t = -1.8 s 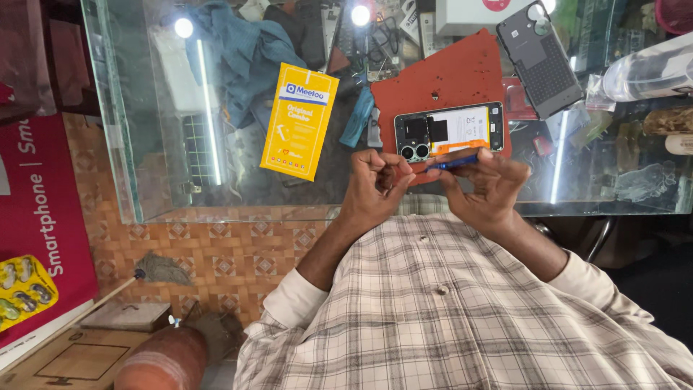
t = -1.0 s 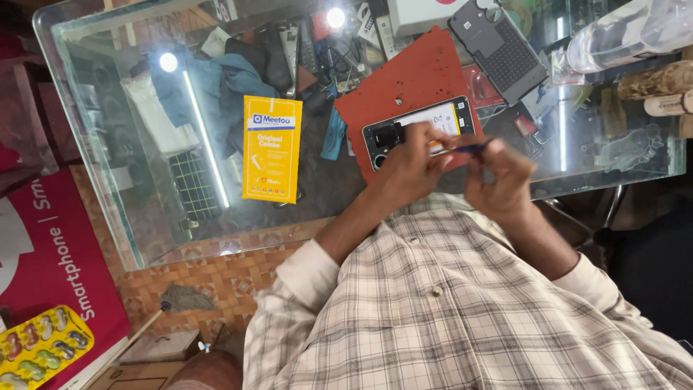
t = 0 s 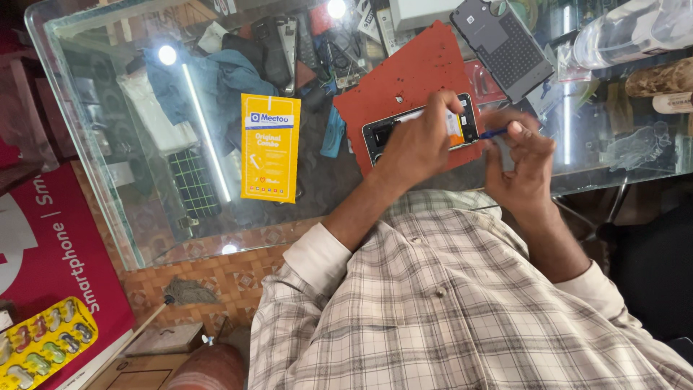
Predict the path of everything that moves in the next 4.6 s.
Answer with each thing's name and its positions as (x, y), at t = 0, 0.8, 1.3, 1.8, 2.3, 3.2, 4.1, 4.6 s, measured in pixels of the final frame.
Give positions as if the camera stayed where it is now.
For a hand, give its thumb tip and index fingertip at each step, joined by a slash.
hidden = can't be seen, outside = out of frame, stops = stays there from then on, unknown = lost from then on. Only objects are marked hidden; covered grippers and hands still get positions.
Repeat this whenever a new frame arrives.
blue precision screwdriver: (494, 133) (501, 127) (505, 130) (496, 133) (496, 136) (519, 126) (511, 130) (501, 88)
left hand: (447, 130)/(451, 102) (437, 63)/(437, 58) (452, 96)/(442, 90) (442, 124)/(428, 118) (444, 126)/(430, 121) (458, 135)/(437, 130) (464, 137)/(442, 125) (458, 103)/(465, 78)
right hand: (485, 142)/(515, 132) (485, 135)/(521, 120) (483, 140)/(528, 124) (488, 133)/(531, 125) (493, 136)/(520, 128) (503, 131)/(553, 124) (492, 135)/(548, 128) (496, 97)/(529, 82)

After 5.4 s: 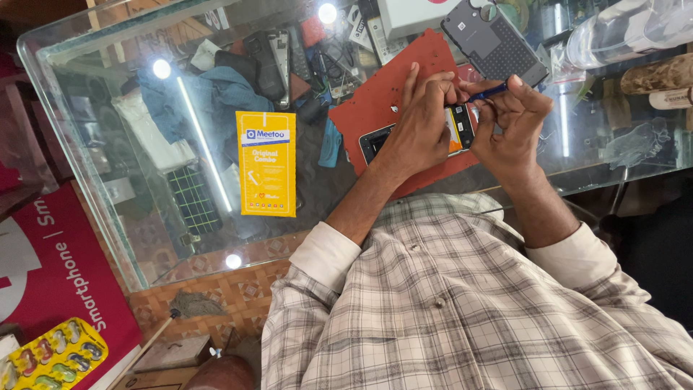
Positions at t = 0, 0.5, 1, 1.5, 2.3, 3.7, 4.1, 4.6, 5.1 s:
blue precision screwdriver: (487, 93) (486, 95) (486, 93) (485, 92) (485, 97) (488, 98) (502, 89) (526, 136) (505, 149)
left hand: (441, 122)/(450, 93) (443, 123)/(451, 93) (463, 162)/(450, 111) (460, 159)/(452, 111) (460, 160)/(452, 110) (436, 78)/(435, 73) (440, 76)/(437, 71) (450, 143)/(439, 134) (450, 151)/(431, 138)
right hand: (483, 101)/(511, 83) (474, 96)/(502, 82) (466, 95)/(505, 79) (474, 100)/(505, 80) (462, 104)/(507, 84) (475, 101)/(509, 91) (485, 98)/(526, 83) (498, 139)/(568, 135) (482, 151)/(545, 141)

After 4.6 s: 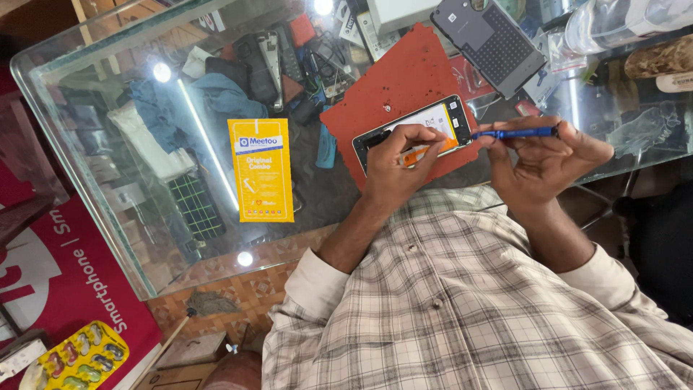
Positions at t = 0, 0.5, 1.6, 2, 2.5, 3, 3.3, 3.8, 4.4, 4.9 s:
blue precision screwdriver: (518, 133) (496, 148) (477, 126) (475, 121) (478, 123) (480, 128) (482, 122) (472, 126) (479, 126) (487, 118)
yellow Meetoo packet: (262, 170) (262, 170) (262, 170) (262, 170) (262, 170) (262, 170) (262, 170) (292, 195) (170, 231) (170, 231)
left hand: (441, 143)/(430, 134) (442, 151)/(422, 139) (442, 144)/(444, 120) (464, 154)/(445, 106) (467, 156)/(446, 111) (462, 153)/(446, 108) (465, 155)/(444, 104) (304, 169)/(282, 153) (357, 121)/(356, 106) (421, 66)/(421, 63)
right hand: (489, 136)/(559, 130) (473, 150)/(535, 139) (467, 137)/(498, 126) (467, 132)/(496, 114) (469, 133)/(499, 116) (461, 129)/(504, 118) (462, 122)/(512, 113) (469, 134)/(496, 117) (466, 127)/(494, 110) (480, 124)/(515, 105)

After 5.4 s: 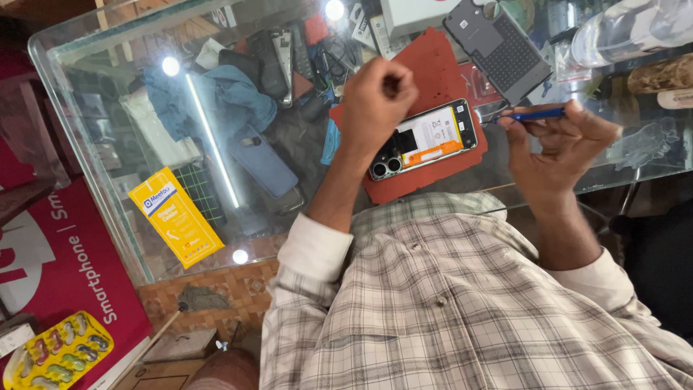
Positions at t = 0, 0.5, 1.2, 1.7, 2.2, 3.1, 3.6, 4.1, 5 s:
blue precision screwdriver: (531, 115) (404, 194) (384, 206) (375, 178) (366, 179) (369, 181) (377, 179) (377, 177) (376, 174)
left hand: (410, 81)/(402, 77) (370, 202)/(345, 203) (375, 196)/(351, 194) (366, 184)/(351, 180) (374, 185)/(342, 163) (386, 174)/(347, 136) (386, 175)/(346, 136) (386, 171)/(341, 143) (387, 171)/(343, 142)
right hand: (510, 120)/(565, 113) (401, 198)/(429, 185) (394, 204)/(383, 204) (387, 182)/(378, 176) (376, 188)/(369, 179) (379, 195)/(367, 184) (378, 191)/(369, 174) (379, 190)/(364, 186) (388, 184)/(373, 173)

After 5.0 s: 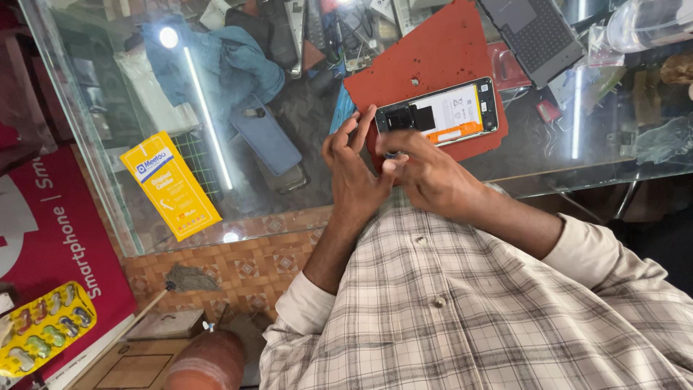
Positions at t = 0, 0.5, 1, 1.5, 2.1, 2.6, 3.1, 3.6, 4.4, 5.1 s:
blue precision screwdriver: (390, 157) (532, 87) (630, 102) (616, 108) (499, 166) (518, 173) (503, 175) (528, 100) (531, 100) (516, 98)
left hand: (400, 155)/(356, 122) (407, 166)/(355, 118) (427, 58)/(423, 52) (464, 34)/(470, 25) (461, 80)/(446, 69) (453, 166)/(433, 154) (459, 162)/(438, 151) (472, 114)/(488, 91) (464, 64)/(471, 50) (475, 55)/(465, 52)
right hand: (400, 169)/(389, 156) (502, 98)/(596, 86) (596, 107)/(681, 99) (587, 113)/(664, 102) (489, 175)/(528, 156) (498, 170)/(559, 175) (486, 173)/(525, 176) (521, 108)/(559, 96) (497, 101)/(559, 92) (502, 107)/(544, 93)

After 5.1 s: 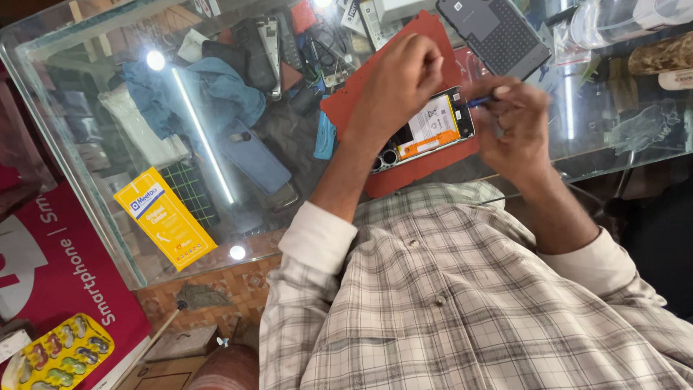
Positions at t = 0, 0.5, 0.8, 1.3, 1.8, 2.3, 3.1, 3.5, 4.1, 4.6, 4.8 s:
blue precision screwdriver: (481, 102) (480, 108) (478, 103) (450, 181) (420, 214) (413, 217) (406, 219) (387, 203) (379, 148) (411, 128) (411, 149)
left hand: (439, 62)/(429, 60) (353, 139)/(340, 132) (346, 165)/(322, 158) (391, 195)/(357, 186) (390, 205)/(356, 200) (384, 206)/(352, 204) (384, 207)/(353, 203) (372, 190)/(354, 203) (348, 161)/(330, 147) (360, 149)/(353, 146) (367, 145)/(358, 145)
right hand: (470, 111)/(505, 96) (467, 107)/(504, 105) (471, 104)/(504, 97) (434, 186)/(473, 166) (406, 216)/(422, 208) (405, 220)/(422, 219) (398, 222)/(409, 212) (401, 210)/(386, 211) (387, 150)/(390, 137) (410, 138)/(430, 112) (418, 149)/(421, 120)

